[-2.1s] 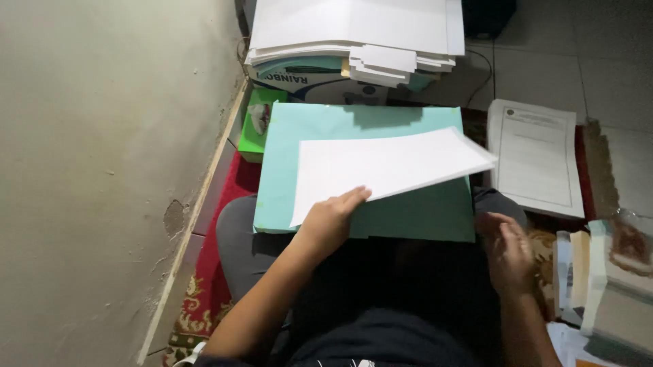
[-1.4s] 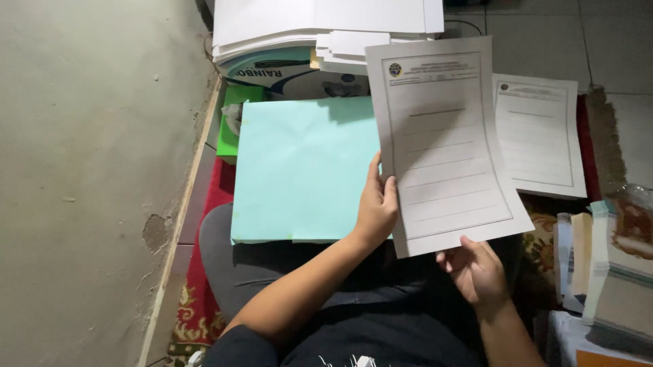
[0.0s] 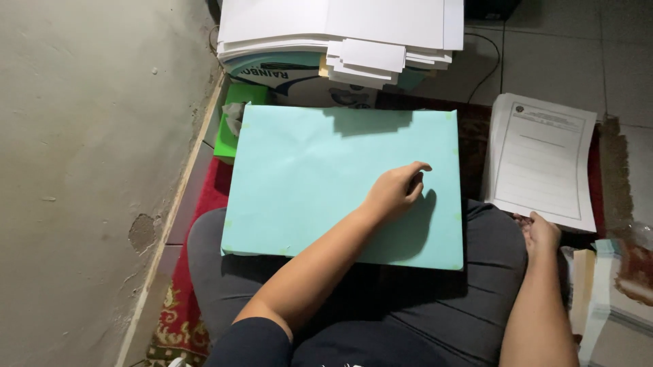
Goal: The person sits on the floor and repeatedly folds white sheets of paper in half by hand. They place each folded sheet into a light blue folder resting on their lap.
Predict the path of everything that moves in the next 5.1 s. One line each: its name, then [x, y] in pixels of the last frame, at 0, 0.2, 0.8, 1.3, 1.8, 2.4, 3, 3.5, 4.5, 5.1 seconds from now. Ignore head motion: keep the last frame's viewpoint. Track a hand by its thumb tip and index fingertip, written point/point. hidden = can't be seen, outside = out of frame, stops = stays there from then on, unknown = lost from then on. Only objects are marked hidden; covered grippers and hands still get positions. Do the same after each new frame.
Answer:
folded white sheet with printed form: [541, 163] [545, 163] [548, 156] [547, 155] [549, 156] [568, 152] stops
large blank white sheet: [339, 16] [339, 16] [339, 16] [339, 16] [339, 16] [339, 16] [339, 16] [333, 27] [323, 33] [353, 196]
left hand: [419, 187]/[427, 169] [417, 185]/[426, 170] [415, 183]/[427, 169] [416, 181]/[428, 169] [420, 184]/[431, 169] [377, 137]/[383, 130] [358, 133]/[363, 135] [358, 133]/[364, 135] [359, 129]/[367, 124] [327, 245]/[332, 243]
right hand: [533, 214]/[531, 216] [535, 216]/[534, 216] [538, 210]/[541, 212] [540, 211]/[540, 215] [546, 208]/[541, 214] [471, 207]/[470, 207] [390, 37]/[394, 18] [391, 44]/[393, 35] [384, 55]/[384, 61] [547, 288]/[538, 264]

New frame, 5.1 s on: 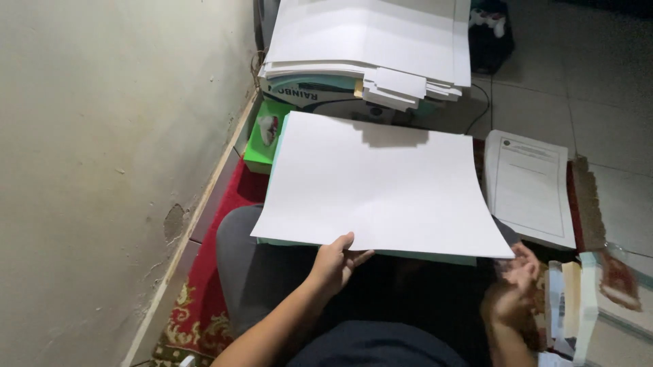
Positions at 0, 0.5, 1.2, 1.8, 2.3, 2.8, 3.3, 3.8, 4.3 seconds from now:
large blank white sheet: [375, 189] [394, 193] [334, 189] [333, 194] [335, 201] stops
left hand: [350, 233]/[348, 239] [379, 249]/[388, 262] [389, 278]/[406, 263] [358, 250]/[361, 228] [377, 174]/[374, 154] stops
right hand: [533, 265]/[523, 248] [444, 224]/[434, 214] [380, 261]/[375, 240] [388, 253]/[380, 247] [398, 258]/[390, 249] [397, 252]/[394, 238] [397, 238]/[389, 214] [373, 215]/[379, 186] [373, 216]/[379, 186]

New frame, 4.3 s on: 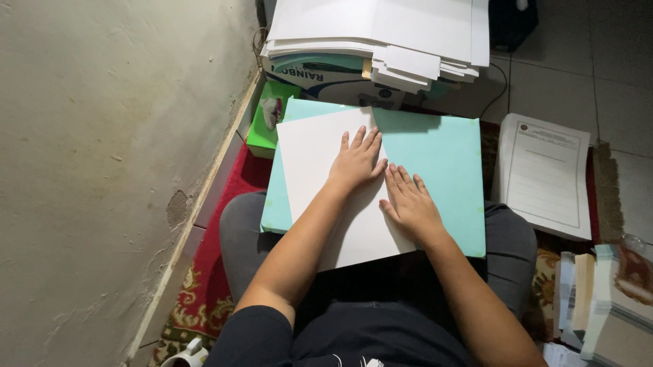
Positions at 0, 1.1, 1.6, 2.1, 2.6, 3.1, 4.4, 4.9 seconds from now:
left hand: [386, 161]/[379, 136] [385, 161]/[379, 135] [385, 160]/[379, 134] [367, 149]/[362, 128] [367, 149]/[363, 129] [367, 149]/[362, 128] [361, 150]/[360, 128] [357, 149]/[356, 123]
right hand: [379, 202]/[387, 171] [380, 201]/[386, 171] [380, 201]/[386, 171] [377, 189]/[379, 163] [374, 180]/[378, 153] [375, 186]/[380, 159] [370, 155]/[372, 131] [358, 124]/[360, 102]

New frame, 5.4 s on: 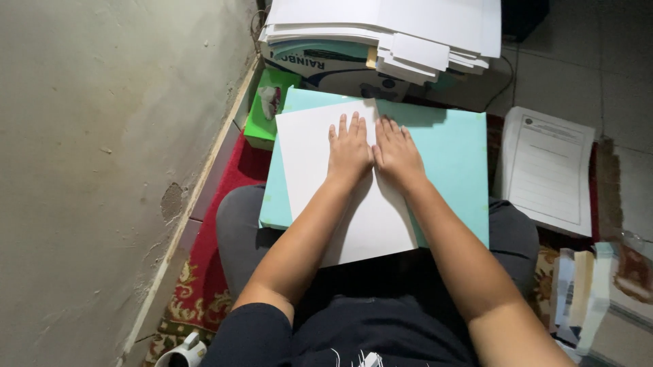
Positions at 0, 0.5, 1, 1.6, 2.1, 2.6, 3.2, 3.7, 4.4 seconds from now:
left hand: [364, 146]/[362, 119] [361, 146]/[363, 121] [361, 145]/[363, 121] [361, 145]/[363, 121] [361, 145]/[362, 121] [368, 142]/[362, 121] [368, 143]/[363, 121] [372, 144]/[373, 124] [379, 120]/[374, 97]
right hand: [373, 147]/[378, 122] [389, 193]/[394, 165] stops

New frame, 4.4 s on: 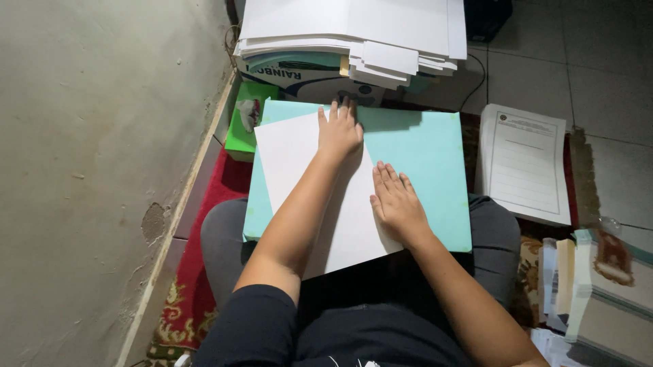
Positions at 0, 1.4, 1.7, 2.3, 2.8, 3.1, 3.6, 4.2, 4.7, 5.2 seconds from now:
left hand: [358, 125]/[352, 103] [343, 154]/[340, 129] [348, 154]/[340, 130] [365, 128]/[355, 105] [362, 141]/[354, 119] [353, 149]/[353, 127] stops
right hand: [371, 196]/[374, 170] [344, 133]/[347, 109] [353, 156]/[355, 130] [377, 211]/[379, 182] [377, 210]/[379, 181] [375, 209]/[378, 180] [361, 169]/[364, 142] [355, 149]/[359, 123] stops

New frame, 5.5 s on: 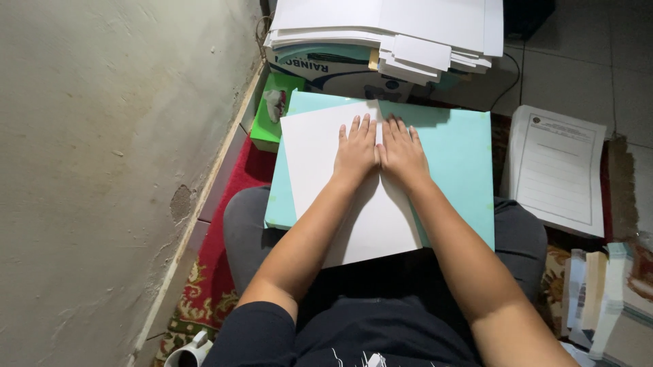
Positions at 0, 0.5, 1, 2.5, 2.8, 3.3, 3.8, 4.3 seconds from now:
left hand: [373, 147]/[374, 122] [390, 133]/[382, 115] [373, 140]/[372, 117] [382, 124]/[376, 105] [376, 148]/[375, 123] [372, 146]/[369, 122] [388, 141]/[384, 119] [393, 139]/[385, 116]
right hand: [378, 146]/[385, 122] [393, 218]/[399, 188] [385, 193]/[393, 165] [395, 216]/[398, 188] [388, 176]/[392, 150] [372, 130]/[377, 106] [396, 194]/[404, 167] [399, 204]/[406, 175]

